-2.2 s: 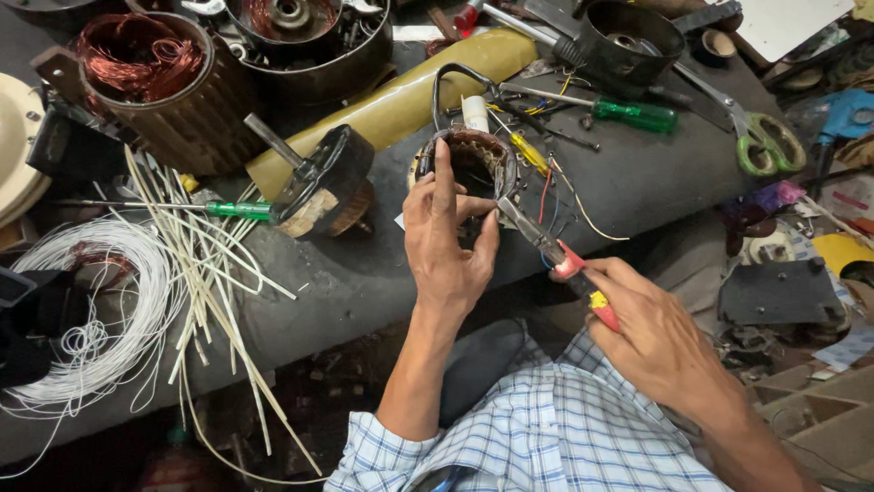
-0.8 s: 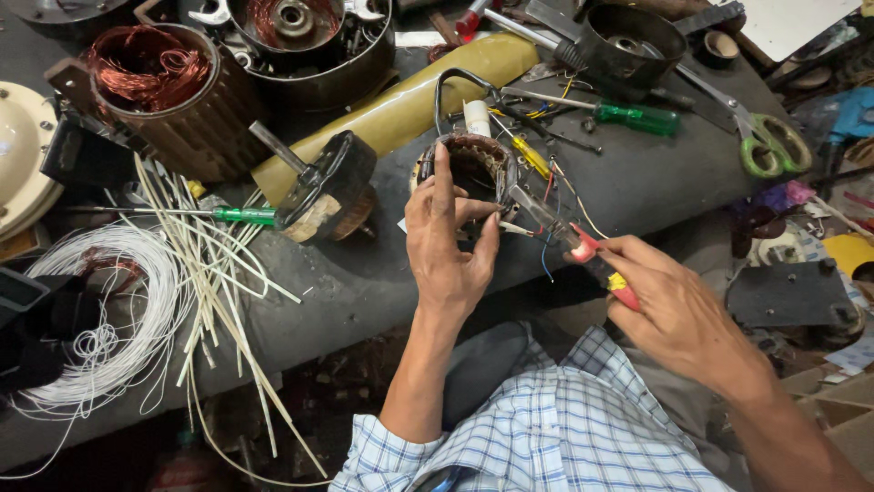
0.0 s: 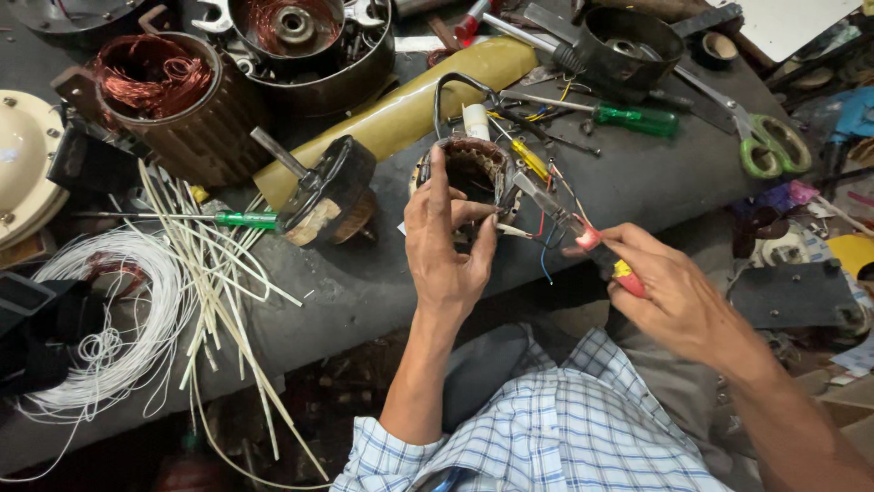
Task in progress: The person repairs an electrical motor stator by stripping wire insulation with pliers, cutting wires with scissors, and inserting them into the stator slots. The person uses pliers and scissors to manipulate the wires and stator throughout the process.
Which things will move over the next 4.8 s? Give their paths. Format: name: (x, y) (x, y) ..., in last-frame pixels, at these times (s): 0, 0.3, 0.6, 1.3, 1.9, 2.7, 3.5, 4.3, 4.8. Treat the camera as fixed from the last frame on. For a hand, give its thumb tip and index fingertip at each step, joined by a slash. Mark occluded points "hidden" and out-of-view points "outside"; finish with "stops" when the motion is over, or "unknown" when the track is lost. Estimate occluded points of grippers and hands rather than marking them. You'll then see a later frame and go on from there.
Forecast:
red-handled pliers: (584, 239) (596, 235) (600, 229) (599, 217) (596, 215) (591, 217) (586, 224) (591, 221) (609, 165)
left hand: (490, 218)/(431, 151) (492, 214)/(431, 150) (491, 215)/(431, 150) (491, 219)/(427, 149) (490, 219)/(430, 149) (515, 213)/(512, 182) (512, 211)/(516, 182) (514, 212)/(516, 183) (495, 223)/(477, 153)
right hand: (624, 293)/(591, 240) (633, 286)/(590, 234) (632, 283)/(607, 225) (645, 254)/(608, 230) (644, 255)/(602, 225) (638, 250)/(598, 226) (629, 259)/(595, 234) (636, 257)/(596, 223) (617, 195)/(624, 151)

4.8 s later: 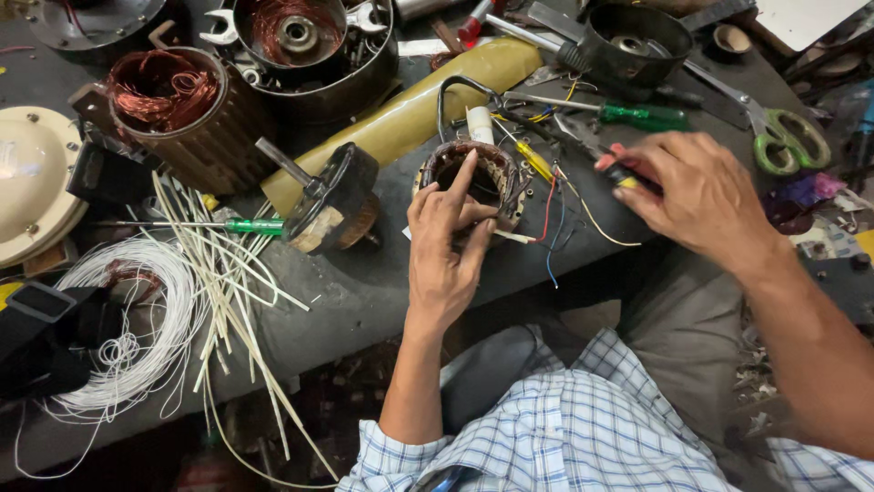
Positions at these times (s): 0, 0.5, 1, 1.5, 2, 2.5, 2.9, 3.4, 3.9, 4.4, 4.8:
left hand: (492, 224)/(472, 156) (493, 223)/(469, 158) (491, 223)/(464, 155) (491, 222)/(464, 155) (492, 223)/(467, 155) (495, 221)/(470, 155) (494, 222)/(471, 155) (506, 220)/(469, 148) (509, 216)/(468, 145) (496, 223)/(463, 147) (499, 220)/(450, 146)
right hand: (619, 193)/(624, 148) (519, 216)/(505, 195) (577, 173)/(565, 147) (582, 160)/(582, 140) (550, 189)/(536, 185) (551, 193)/(532, 198) (558, 193)/(539, 189) (549, 202)/(535, 201) (550, 199)/(533, 201) (542, 204)/(533, 196) (525, 209)/(523, 195)

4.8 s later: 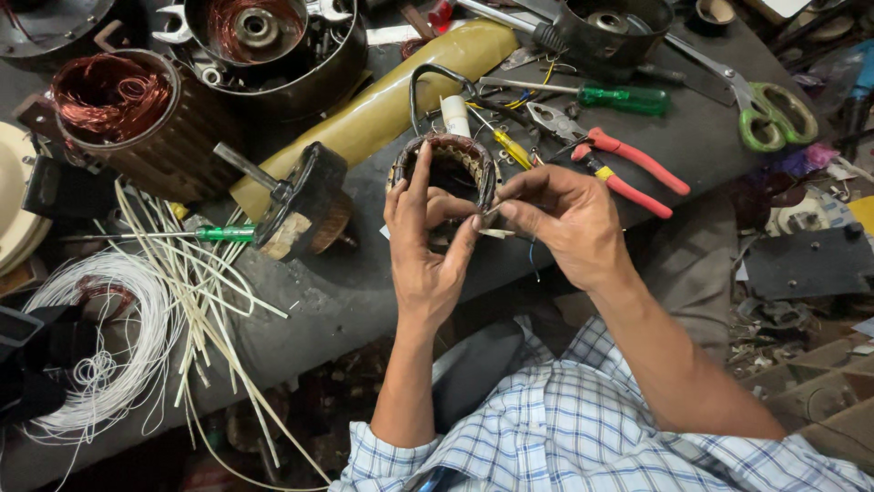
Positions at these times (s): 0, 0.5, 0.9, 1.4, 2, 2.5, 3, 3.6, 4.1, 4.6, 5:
left hand: (481, 223)/(423, 148) (483, 222)/(415, 148) (486, 226)/(423, 147) (489, 223)/(430, 147) (487, 221)/(422, 141) (486, 224)/(419, 143) (477, 226)/(397, 145) (477, 227)/(399, 144) (485, 226)/(410, 144) stops
right hand: (509, 209)/(506, 193) (509, 204)/(506, 189) (522, 193)/(510, 173) (521, 201)/(515, 189) (518, 203)/(511, 196) (522, 204)/(518, 192) (481, 247)/(478, 238) (503, 231)/(502, 217) (483, 221)/(503, 203) (512, 228)/(523, 215) (494, 247)/(510, 228)

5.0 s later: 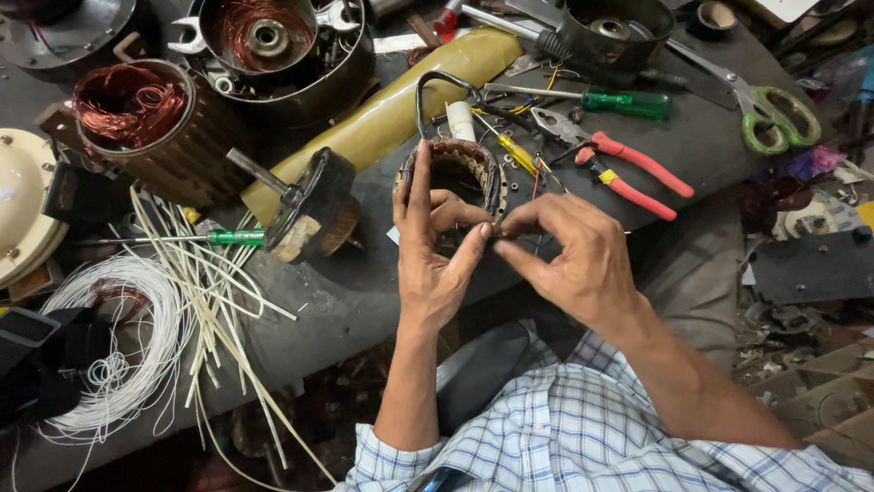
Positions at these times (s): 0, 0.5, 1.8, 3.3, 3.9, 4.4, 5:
green-handled scissors: (743, 90) (743, 90) (743, 90) (769, 139) (589, 286) (584, 258) (589, 248)
left hand: (491, 228)/(423, 145) (494, 228)/(424, 146) (498, 226)/(435, 150) (487, 228)/(428, 151) (498, 223)/(431, 150) (506, 216)/(497, 206) (511, 219)/(503, 210)
right hand: (500, 248)/(516, 229) (505, 239)/(507, 215) (514, 219)/(510, 202) (770, 188)/(810, 112) (562, 331)/(579, 254) (570, 294)/(580, 235) (587, 275)/(584, 221)

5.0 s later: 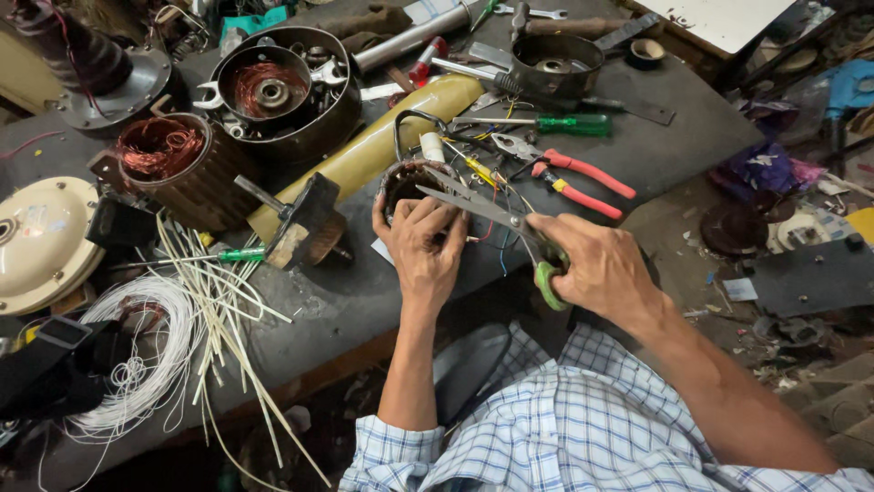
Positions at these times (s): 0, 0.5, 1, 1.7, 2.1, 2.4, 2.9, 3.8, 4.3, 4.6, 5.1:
green-handled scissors: (524, 230) (549, 190) (521, 246) (504, 242) (509, 230) (509, 228) (501, 226) (547, 171) (551, 148) (538, 161) (547, 175)
left hand: (467, 217)/(461, 210) (461, 210)/(465, 195) (452, 222)/(406, 157) (450, 222)/(380, 160) (450, 221)/(375, 159) (449, 221)/(373, 160) (448, 226)/(372, 164) (445, 223)/(382, 158) (446, 220)/(386, 159) (439, 221)/(382, 164) (434, 220)/(372, 165)
right hand: (542, 265)/(532, 215) (547, 234)/(561, 186) (516, 294)/(527, 238) (506, 283)/(509, 230) (529, 265)/(518, 217) (539, 252)/(515, 213) (512, 262)/(505, 213) (534, 222)/(554, 152) (570, 186)/(564, 127) (539, 221)/(550, 146) (550, 236)/(555, 164)

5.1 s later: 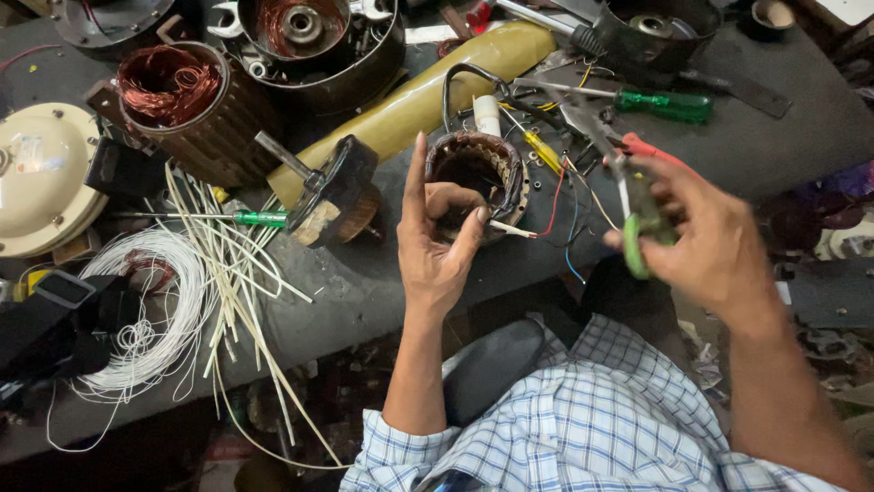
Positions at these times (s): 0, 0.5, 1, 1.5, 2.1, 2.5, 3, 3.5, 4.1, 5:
green-handled scissors: (621, 171) (662, 112) stops
small motor stator with lead wires: (474, 182) (475, 183) (467, 182) (458, 190) (455, 190) (461, 185) (474, 190) (479, 186) (479, 182) (483, 179)
left hand: (483, 213)/(417, 140) (485, 216)/(419, 141) (482, 221)/(420, 143) (486, 224)/(427, 143) (486, 221)/(419, 143) (488, 227)/(425, 141) (496, 227)/(432, 145) (500, 228)/(447, 147) (491, 224)/(446, 151) (489, 224)/(436, 150)
right hand: (611, 243)/(634, 159) (674, 161)/(682, 100) (522, 226)/(511, 186) (500, 231)/(500, 220) (499, 224)/(512, 210) (502, 227)/(521, 212) (513, 227)/(525, 203) (541, 212)/(548, 194) (689, 186)/(691, 169) (662, 210)/(667, 179)

